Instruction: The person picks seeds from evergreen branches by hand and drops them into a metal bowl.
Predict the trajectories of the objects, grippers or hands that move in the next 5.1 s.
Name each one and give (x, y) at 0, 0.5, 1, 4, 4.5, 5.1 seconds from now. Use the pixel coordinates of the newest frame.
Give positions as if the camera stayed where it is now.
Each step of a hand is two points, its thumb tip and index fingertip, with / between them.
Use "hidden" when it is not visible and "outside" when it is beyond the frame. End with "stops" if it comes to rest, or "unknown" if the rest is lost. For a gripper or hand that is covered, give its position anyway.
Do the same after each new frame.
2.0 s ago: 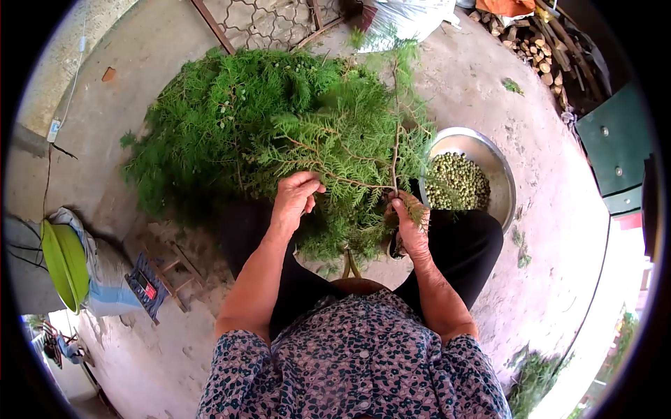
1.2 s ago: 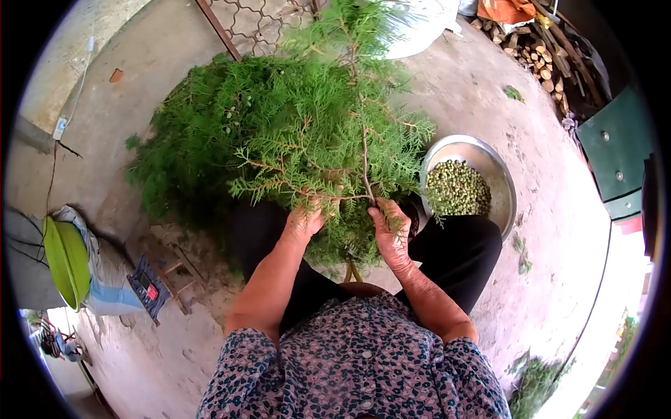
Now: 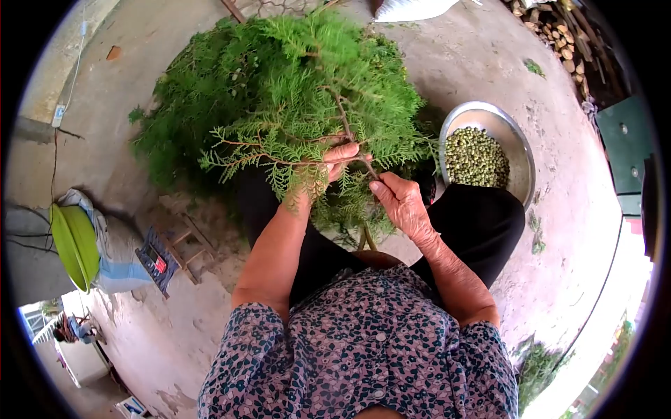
flat evergreen branch with thin forked stem: (323, 117) (509, 111) (573, 370) hidden hidden hidden
left hand: (353, 146)/(356, 144) (355, 155)/(359, 159) (346, 142)/(353, 151) unknown
right hand: (375, 185)/(379, 183) (549, 188)/(541, 196) (577, 338)/(577, 336) unknown

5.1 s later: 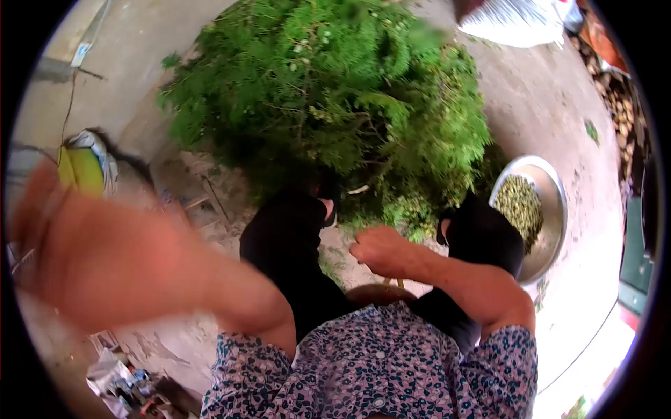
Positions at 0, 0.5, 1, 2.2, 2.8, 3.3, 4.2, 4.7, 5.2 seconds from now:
bushy evergreen branch with thick stem and seeds: (304, 63) (304, 63) (310, 55) (369, 35) (403, 72) (425, 89) (440, 89) (432, 87) (428, 102)
right hand: (362, 260)/(363, 254) (355, 272)/(368, 243) (365, 249)/(366, 243) (416, 132)/(411, 125) (468, 107)/(473, 112) (501, 97)/(509, 112) (459, 103)/(464, 124) (455, 90)/(455, 104) (442, 105)/(439, 102)

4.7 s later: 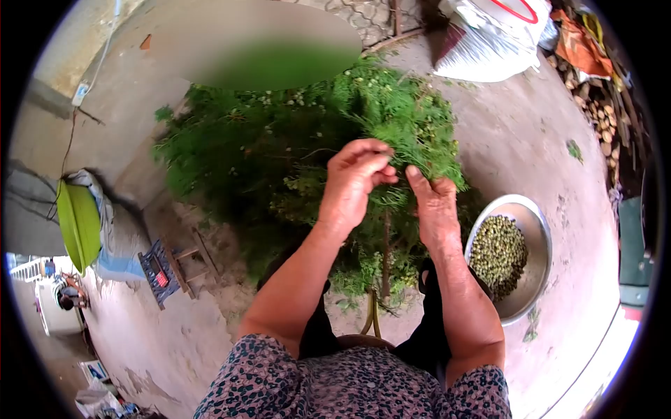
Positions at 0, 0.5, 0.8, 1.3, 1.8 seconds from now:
bushy evergreen branch with thick stem and seeds: (396, 155) (395, 170) (401, 181) stops
left hand: (383, 154)/(385, 145) (369, 143)/(373, 136) (398, 175)/(395, 172) (345, 124)/(355, 126) (336, 146)/(337, 147)
right hand: (411, 165)/(412, 178) (398, 182)/(396, 179) (399, 193)/(397, 195) (415, 175)/(405, 185) (432, 169)/(424, 178)

